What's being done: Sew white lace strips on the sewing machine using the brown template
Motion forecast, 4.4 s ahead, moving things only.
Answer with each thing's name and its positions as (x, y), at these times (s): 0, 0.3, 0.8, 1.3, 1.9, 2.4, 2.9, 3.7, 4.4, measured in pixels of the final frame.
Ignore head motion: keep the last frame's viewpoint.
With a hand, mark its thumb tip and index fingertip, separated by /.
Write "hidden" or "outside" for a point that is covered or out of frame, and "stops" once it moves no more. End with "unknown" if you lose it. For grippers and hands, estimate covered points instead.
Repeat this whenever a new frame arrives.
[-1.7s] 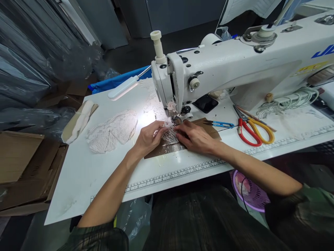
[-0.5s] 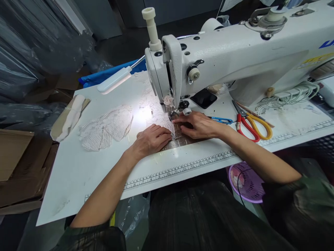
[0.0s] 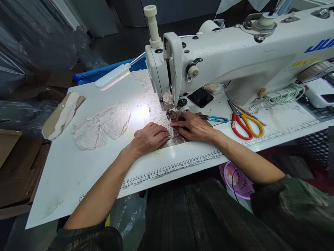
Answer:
white lace piece: (164, 123) (165, 123) (165, 124) (161, 120) (158, 118) (156, 116) (155, 112) (153, 109) (153, 103)
left hand: (169, 137)/(169, 137) (169, 137)/(170, 137) (168, 137)/(170, 138) (169, 142)/(166, 140) (167, 141)/(169, 134) (170, 138)/(169, 128) (170, 137)/(168, 125) (171, 135)/(166, 119) (170, 127)/(166, 115)

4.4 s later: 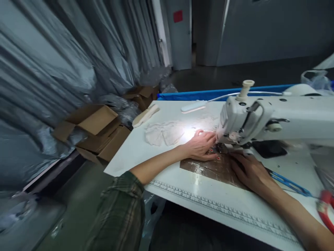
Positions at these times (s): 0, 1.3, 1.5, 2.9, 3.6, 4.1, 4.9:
white lace piece: hidden (204, 197) (209, 198) (214, 163) (224, 164) (211, 164) (206, 165)
left hand: (218, 158)/(217, 145) (210, 182)/(201, 156) (199, 168)/(199, 154) (203, 177)/(203, 182) (210, 171)/(212, 162) (212, 166)/(207, 151) (205, 165)/(203, 152)
right hand: (231, 163)/(227, 156) (202, 211)/(211, 217) (217, 209)/(221, 210) (229, 161)/(226, 162) (237, 162)/(236, 159) (221, 156)/(217, 155) (224, 167)/(214, 159)

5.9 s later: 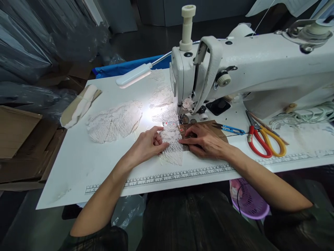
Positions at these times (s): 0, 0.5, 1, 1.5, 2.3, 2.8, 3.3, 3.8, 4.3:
white lace piece: (172, 144) (171, 142) (171, 142) (172, 142) (172, 143) (174, 145) (174, 142) (173, 139) (175, 137)
left hand: (170, 145)/(166, 131) (169, 142)/(164, 128) (170, 142)/(165, 128) (169, 142)/(164, 128) (170, 142)/(164, 128) (179, 141)/(179, 136) (179, 141)/(180, 131) (178, 136)/(180, 127) (178, 135)/(180, 125)
right hand: (188, 146)/(178, 144) (189, 146)/(178, 144) (185, 136)/(175, 130) (187, 136)/(177, 129) (189, 146)/(179, 143) (188, 146)/(178, 142) (188, 143)/(180, 140) (188, 140)/(180, 137) (188, 139)/(180, 137)

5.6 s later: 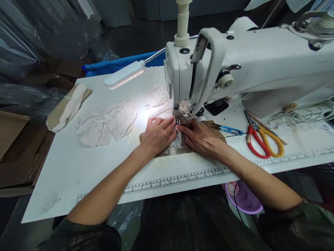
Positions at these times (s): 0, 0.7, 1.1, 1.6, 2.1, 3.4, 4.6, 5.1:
white lace piece: (172, 135) (171, 132) (171, 130) (172, 131) (171, 131) (169, 126) (169, 124) (167, 122)
left hand: (176, 131)/(178, 126) (169, 134)/(171, 130) (175, 143)/(174, 144) (175, 142)/(175, 143) (177, 141)/(177, 138) (176, 143)/(177, 144) (180, 149)/(179, 146) (177, 146)/(179, 140)
right hand: (185, 136)/(178, 132) (203, 136)/(194, 127) (198, 143)/(188, 135) (184, 144)/(178, 143) (182, 139)/(180, 138) (189, 137)/(179, 133) (187, 142)/(178, 140) (187, 138)/(177, 133)

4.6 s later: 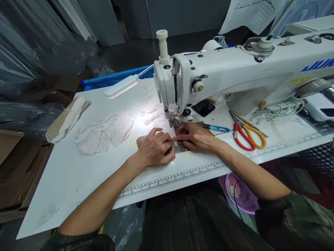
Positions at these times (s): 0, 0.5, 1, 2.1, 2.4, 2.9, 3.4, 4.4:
white lace piece: (163, 127) (161, 125) (159, 122) (156, 117) (156, 117) (153, 114) (149, 119) (150, 142)
left hand: (174, 148)/(174, 146) (171, 146)/(173, 140) (172, 145)/(174, 135) (172, 141)/(171, 127) (173, 142)/(171, 127) (172, 138)/(166, 113) (169, 133)/(159, 121) (146, 138)/(144, 132)
right hand: (181, 142)/(172, 141) (180, 139)/(171, 135) (181, 136)/(171, 132) (183, 125)/(182, 133) (180, 122)/(181, 127) (185, 128)/(182, 127) stops

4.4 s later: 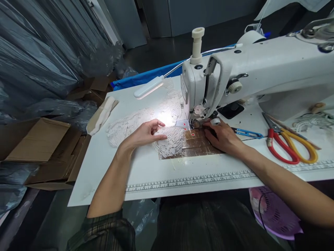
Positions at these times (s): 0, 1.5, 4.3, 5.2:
white lace piece: (170, 141) (151, 122) hidden hidden
white lace piece: hidden hidden (195, 185) (201, 141)
left hand: (167, 137)/(165, 131) (157, 125)/(155, 132) (202, 194)/(207, 180) (189, 154)/(190, 146)
right hand: (206, 132)/(200, 128) (206, 132)/(200, 128) (213, 206)/(197, 160) (209, 134)/(217, 136)

